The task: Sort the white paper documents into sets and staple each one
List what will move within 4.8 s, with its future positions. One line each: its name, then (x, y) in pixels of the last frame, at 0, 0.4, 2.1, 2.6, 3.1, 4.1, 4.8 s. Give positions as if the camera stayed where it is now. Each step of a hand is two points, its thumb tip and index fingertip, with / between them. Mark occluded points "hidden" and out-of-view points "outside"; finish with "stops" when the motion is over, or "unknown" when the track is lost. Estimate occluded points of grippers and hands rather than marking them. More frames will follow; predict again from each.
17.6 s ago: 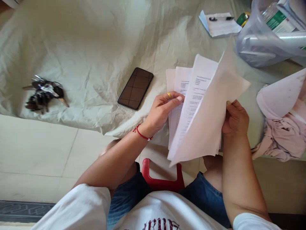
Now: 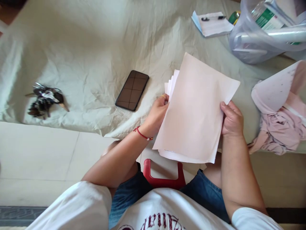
stack of white paper documents: (195, 110) (196, 111) (230, 56) (234, 138) (218, 73) (197, 129) (193, 148)
left hand: (183, 103)/(173, 105) (178, 94)/(171, 95) (184, 109)/(178, 103) (183, 114)/(179, 106) unknown
right hand: (220, 102)/(221, 99) (215, 105)/(217, 100) unknown

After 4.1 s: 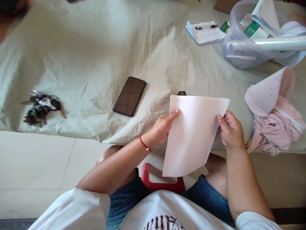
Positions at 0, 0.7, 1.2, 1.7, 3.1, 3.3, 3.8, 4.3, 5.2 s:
stack of white paper documents: (194, 133) (190, 152) (191, 151) (192, 156) (194, 154) stops
left hand: (183, 107)/(184, 117) (192, 119)/(191, 133) (188, 118)/(192, 134) (186, 121)/(183, 136) (176, 115)/(175, 118) (174, 115)/(175, 118) (184, 110)/(185, 100) (182, 115)/(187, 106) (179, 115)/(186, 107)
right hand: (217, 114)/(215, 111) (196, 114)/(194, 122) (191, 117)/(187, 121) (190, 114)/(190, 122) (190, 117)/(197, 124) (190, 117)/(197, 123) (190, 114)/(193, 120) stops

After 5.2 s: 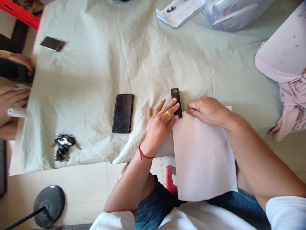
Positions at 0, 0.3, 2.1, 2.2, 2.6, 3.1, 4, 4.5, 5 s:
stack of white paper documents: (204, 157) (204, 157) (182, 126) (182, 123) (187, 111) (186, 102) (196, 101) (195, 101) (198, 101)
left hand: (175, 116)/(180, 105) (175, 116)/(180, 105) (169, 111)/(167, 120) (167, 109)/(165, 116) (166, 106)/(164, 110) (170, 111)/(166, 108) (165, 104)/(163, 110) (167, 105)/(165, 110) unknown
right hand: (188, 111)/(196, 116) (188, 111)/(196, 116) (208, 76)/(204, 87) (206, 77)/(204, 86) (197, 93)/(204, 87) (208, 86)/(206, 86) (235, 72)/(237, 58) (240, 71)/(246, 65) (220, 82)/(222, 79)

